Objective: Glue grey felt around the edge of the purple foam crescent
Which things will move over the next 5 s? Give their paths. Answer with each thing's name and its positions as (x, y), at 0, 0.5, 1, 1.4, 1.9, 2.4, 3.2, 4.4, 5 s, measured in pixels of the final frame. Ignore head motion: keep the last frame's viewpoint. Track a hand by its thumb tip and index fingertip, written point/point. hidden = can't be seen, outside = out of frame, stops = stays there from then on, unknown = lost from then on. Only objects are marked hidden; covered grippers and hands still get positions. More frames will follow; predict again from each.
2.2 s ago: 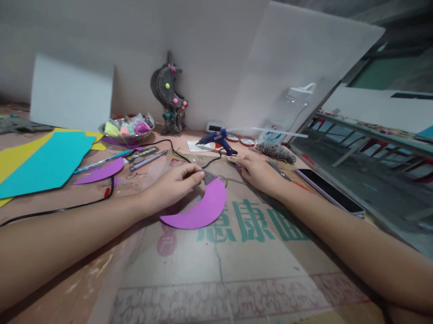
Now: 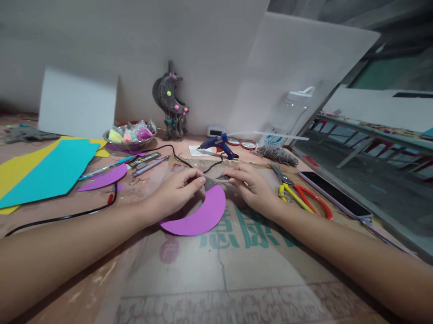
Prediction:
purple foam crescent with grey-wrapped tip: (207, 217) (208, 217) (207, 220) (206, 220) (206, 221) (206, 219) (210, 199) (226, 181) (222, 165)
small pink-handled metal tool: (223, 181) (223, 181) (223, 184) (219, 183) (220, 183) (224, 177) (240, 170) stops
left hand: (206, 178)/(202, 191) (207, 180)/(204, 191) (206, 181)/(203, 193) (206, 179)/(201, 191) (206, 180)/(202, 191) (205, 178)/(202, 191) (199, 165)/(200, 172) (205, 173)/(199, 187) (200, 167)/(195, 176)
right hand: (230, 178)/(220, 175) (228, 181)/(217, 178) (230, 183)/(218, 177) (227, 184)/(218, 178) (227, 184)/(218, 179) (230, 177)/(221, 169) (219, 192)/(211, 182) (230, 193)/(229, 194) (226, 194)/(229, 192)

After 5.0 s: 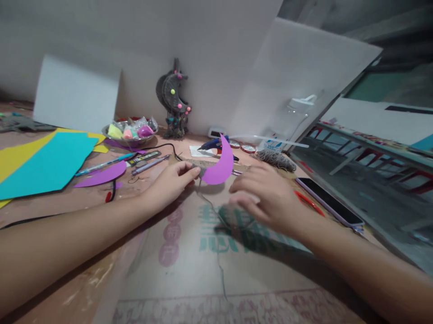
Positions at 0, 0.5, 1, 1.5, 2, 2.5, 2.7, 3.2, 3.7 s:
purple foam crescent with grey-wrapped tip: (224, 168) (230, 178) (230, 180) (228, 179) (222, 178) stops
blue hot glue gun: (214, 144) (214, 144) (217, 146) (237, 135) (257, 178) (243, 189) stops
grey yarn strand: (215, 211) (231, 226) (229, 227) (229, 223) (220, 210) (222, 217) (221, 217) stops
left hand: (202, 169)/(196, 178) (205, 177)/(198, 185) (206, 179)/(201, 185) (206, 177)/(199, 185) (203, 172)/(193, 182) stops
right hand: (228, 199)/(231, 196) (233, 159)/(233, 151) (218, 154)/(219, 156) (230, 146)/(227, 146) (245, 186)/(237, 189) (234, 198)/(237, 201) (231, 199)/(235, 199) (229, 200)/(233, 195) (231, 197)/(239, 196)

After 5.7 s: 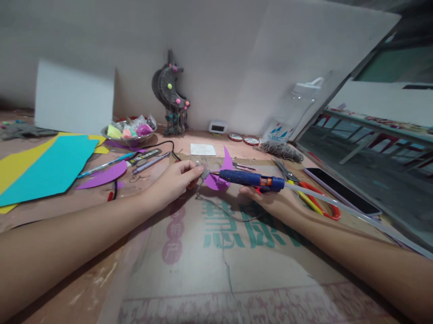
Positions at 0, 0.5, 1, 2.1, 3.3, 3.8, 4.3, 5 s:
purple foam crescent with grey-wrapped tip: (226, 167) (223, 167) (222, 176) (225, 174) (226, 163) (226, 163) (227, 164) (224, 166)
blue hot glue gun: hidden hidden hidden (254, 172) (248, 174) (247, 175) (249, 177) (240, 181)

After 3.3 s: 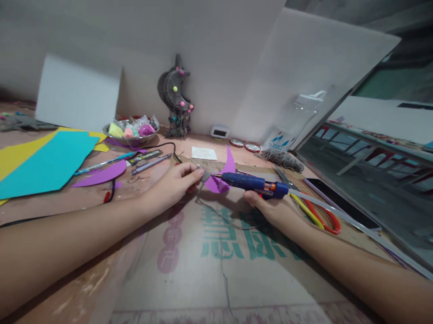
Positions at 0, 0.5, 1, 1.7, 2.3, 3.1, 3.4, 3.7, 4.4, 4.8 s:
purple foam crescent with grey-wrapped tip: (228, 169) (229, 169) (230, 170) (226, 172) (224, 182) (230, 179) (230, 177) (227, 161) (219, 149) (229, 152)
blue hot glue gun: (254, 184) (252, 184) (254, 186) (245, 191) (251, 182) (219, 139) (216, 143) (209, 146) stops
grey yarn strand: (225, 219) (225, 218) (225, 219) (224, 217) (223, 217) (232, 221) (230, 219) (222, 214) (204, 185) (206, 190)
left hand: (206, 170)/(195, 183) (205, 171)/(196, 183) (205, 170)/(195, 181) (205, 171)/(195, 182) (206, 170)/(195, 183) (207, 170)/(198, 182) (205, 169)/(196, 180) (202, 163)/(195, 176) (200, 163)/(198, 172) (204, 168)/(203, 174)
right hand: (244, 189)/(250, 202) (243, 188)/(246, 198) (244, 191)/(252, 205) (238, 195)/(240, 196) (244, 186)/(252, 202) (217, 148)/(224, 152) (219, 152)/(221, 153) (235, 166)/(232, 173) (209, 210)/(208, 198) (207, 197)/(205, 192)

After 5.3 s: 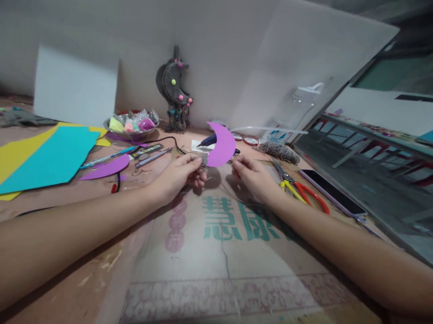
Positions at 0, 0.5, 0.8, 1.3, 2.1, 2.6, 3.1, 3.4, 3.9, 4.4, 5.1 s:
purple foam crescent with grey-wrapped tip: (225, 145) (224, 146) (229, 150) (232, 173) (235, 185) (235, 182) (230, 181) (231, 196) (230, 196) (239, 208) (246, 204)
grey yarn strand: (230, 162) (242, 137) (207, 179) (213, 185) (231, 170) (233, 169) (230, 176) (226, 184) (226, 183) (230, 182) (236, 183)
left hand: (203, 160)/(202, 167) (204, 159)/(201, 167) (207, 161)/(205, 168) (212, 174)/(209, 170) (222, 190)/(220, 183) (219, 187)/(218, 186) (209, 181)/(217, 183) (206, 183)/(216, 180) (212, 180)/(217, 179) (213, 188)/(220, 186) (215, 186)/(220, 179)
right hand: (234, 163)/(237, 169) (256, 151)/(253, 147) (211, 207)/(203, 184) (223, 192)/(218, 199) (241, 160)/(238, 167) (240, 161)/(238, 164) (236, 169)/(234, 173) (233, 176)/(231, 180) (233, 175)/(231, 180) (237, 169)/(238, 171) (243, 161)/(239, 160)

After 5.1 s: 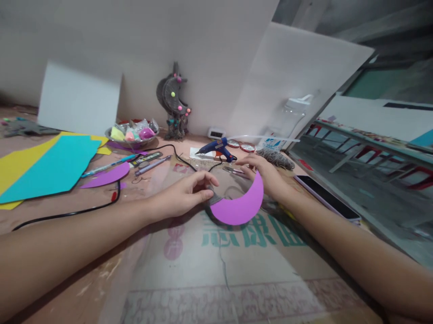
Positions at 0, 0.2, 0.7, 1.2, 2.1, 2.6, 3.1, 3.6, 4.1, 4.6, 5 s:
purple foam crescent with grey-wrapped tip: (242, 210) (242, 199) (236, 211) (238, 217) (237, 214) (234, 216) (233, 213) (234, 216) (229, 222) (223, 219) (223, 220)
grey yarn strand: (232, 189) (225, 187) (216, 192) hidden hidden hidden hidden hidden hidden hidden hidden
left hand: (212, 192)/(217, 186) (211, 187)/(214, 179) (210, 184)/(212, 181) (212, 187)/(213, 182) (212, 184)/(209, 192) (213, 188)/(209, 192) (209, 175)/(207, 184) (214, 191)/(215, 187) (206, 184)/(207, 188) (194, 160)/(192, 176) (203, 176)/(206, 180)
right hand: (239, 168)/(235, 167) (233, 174)/(224, 166) (218, 193)/(217, 192) (213, 196)/(214, 197) (217, 187)/(219, 191) (216, 188)/(219, 193) (219, 185)/(219, 189) (218, 187)/(218, 192) (217, 190)/(219, 196) (218, 188)/(223, 195) (216, 189)/(222, 197)

